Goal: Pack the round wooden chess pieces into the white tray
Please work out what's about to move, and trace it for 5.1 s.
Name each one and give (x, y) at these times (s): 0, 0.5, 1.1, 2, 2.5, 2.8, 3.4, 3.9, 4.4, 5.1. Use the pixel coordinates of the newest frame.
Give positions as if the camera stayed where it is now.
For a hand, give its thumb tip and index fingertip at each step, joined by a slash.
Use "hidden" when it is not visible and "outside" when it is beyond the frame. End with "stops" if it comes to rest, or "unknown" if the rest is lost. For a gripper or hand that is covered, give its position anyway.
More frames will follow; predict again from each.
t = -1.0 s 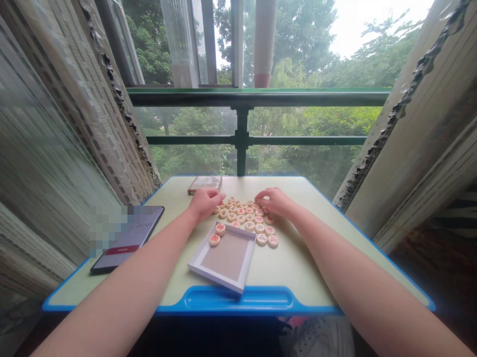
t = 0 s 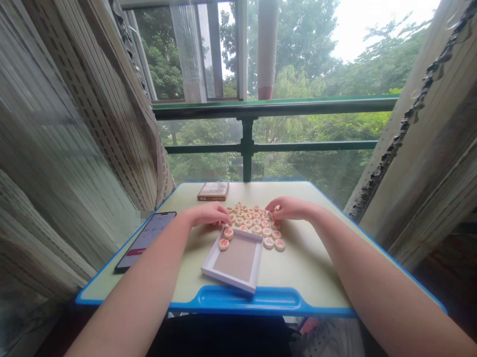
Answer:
round wooden chess piece: hidden hidden (267, 208) (239, 243) (240, 243) (241, 245) (243, 245) (242, 243) (239, 243) (223, 249)
left hand: (232, 223)/(231, 226) (225, 231)/(224, 233) (225, 225)/(225, 228) (229, 223)/(224, 231) (232, 223)/(226, 229) (231, 224)/(227, 229) (225, 224)/(226, 229) stops
right hand: (277, 217)/(267, 213) (275, 220)/(269, 216) (266, 213)/(262, 210) (244, 249)/(235, 244) (248, 247)/(244, 248) (250, 249)/(241, 252) (245, 250)/(240, 244) (241, 251)/(242, 244) (237, 252)/(235, 247) (229, 251)/(217, 249)

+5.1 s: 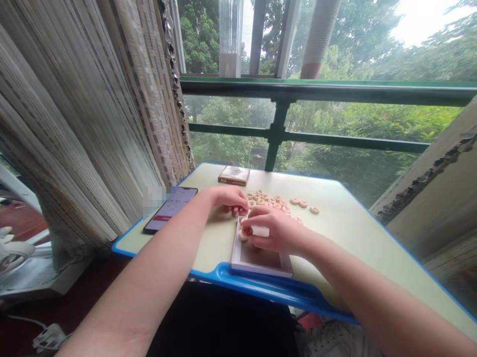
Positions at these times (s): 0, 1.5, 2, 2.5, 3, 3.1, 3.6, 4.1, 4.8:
round wooden chess piece: (260, 241) (260, 241) (260, 241) (255, 247) (254, 249) (254, 249) (248, 249) (244, 248) (241, 246)
right hand: (251, 235)/(240, 231) (249, 236)/(241, 235) (258, 232)/(254, 226) (254, 250)/(265, 244) (259, 259)/(267, 248) (262, 254)/(266, 248) (259, 252)/(251, 249) (248, 251)/(246, 249) (247, 248)/(246, 247)

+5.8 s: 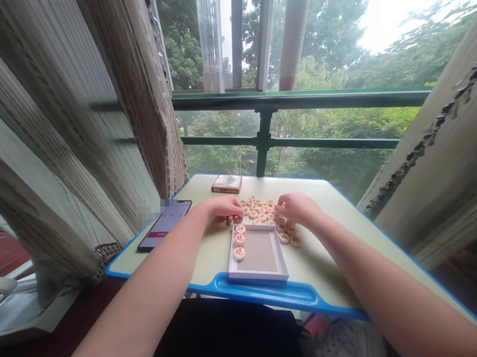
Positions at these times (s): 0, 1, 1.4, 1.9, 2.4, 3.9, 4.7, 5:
round wooden chess piece: hidden hidden hidden hidden hidden (268, 201) (260, 195) (258, 199)
left hand: (242, 216)/(240, 221) (247, 187)/(250, 193) (263, 203)/(259, 214) (263, 207)/(257, 217) (263, 207)/(259, 218) (259, 199)/(255, 204) (260, 193)/(262, 196) (258, 194)/(258, 200)
right hand: (278, 206)/(279, 208) (285, 207)/(285, 212) (288, 218)/(288, 219) (292, 221)/(292, 220) (299, 242)/(294, 231) (272, 204)/(267, 205) (263, 201)/(261, 194) (263, 202)/(263, 199)

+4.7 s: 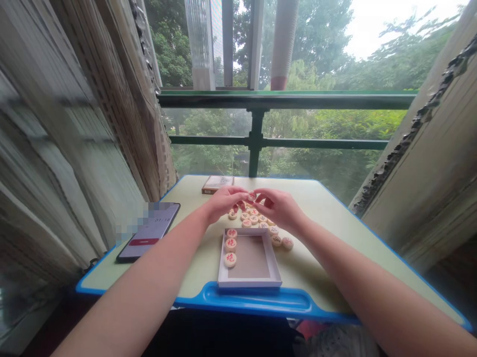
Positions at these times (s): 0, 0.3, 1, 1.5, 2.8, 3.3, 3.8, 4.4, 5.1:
round wooden chess piece: (252, 196) (250, 201) (245, 224) (230, 255) stops
round wooden chess piece: hidden hidden hidden hidden hidden hidden hidden (262, 213) (248, 255)
left hand: (251, 196)/(253, 198) (250, 196)/(250, 202) (244, 198)/(244, 202) (247, 200)/(245, 206) (242, 205)/(246, 211) (241, 205)/(245, 208) (241, 207)/(243, 211) (236, 208)/(234, 212) (241, 200)/(243, 203)
right hand: (254, 203)/(252, 196) (255, 204)/(254, 201) (250, 230)/(248, 224) (239, 262)/(235, 256) (231, 262)/(234, 255) (262, 201)/(262, 208) (274, 204)/(271, 205) (260, 211)/(265, 214) (252, 258)/(249, 253)

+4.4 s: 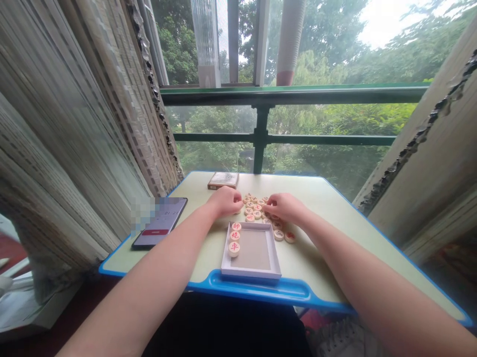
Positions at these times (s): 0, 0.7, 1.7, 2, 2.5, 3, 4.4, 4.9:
round wooden chess piece: (266, 208) (251, 247) (249, 259) (245, 264) (251, 258) (246, 262) (236, 263) (235, 262)
left hand: (240, 203)/(239, 207) (245, 195)/(247, 199) (245, 195)/(247, 200) (246, 196)/(247, 201) (246, 198)/(248, 202) (246, 198)/(247, 202) (250, 195)/(246, 203) (250, 197)/(245, 204)
right hand: (264, 207)/(269, 210) (255, 249)/(252, 245) (253, 262)/(256, 256) (253, 266)/(258, 262) (260, 264)/(259, 258) (253, 265)/(255, 258) (247, 262)/(251, 262) (244, 261)/(252, 258)

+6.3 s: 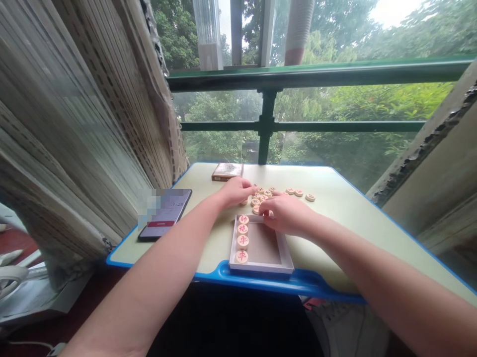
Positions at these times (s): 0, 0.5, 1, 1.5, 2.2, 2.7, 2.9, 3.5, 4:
round wooden chess piece: hidden hidden hidden (292, 191) (303, 193) (298, 192) (292, 179) (241, 251) (234, 254)
left hand: (259, 190)/(254, 196) (260, 208)/(259, 210) (258, 200)/(257, 201) (263, 205)/(258, 205) (260, 187)/(255, 192) (257, 189)/(252, 194) stops
right hand: (267, 217)/(262, 219) (292, 196)/(284, 194) (292, 194)/(283, 191) (299, 190)/(288, 188) (334, 164)/(341, 150) (297, 192)/(297, 191) (291, 182)/(291, 180) (247, 258)/(243, 252) (245, 258)/(236, 260)

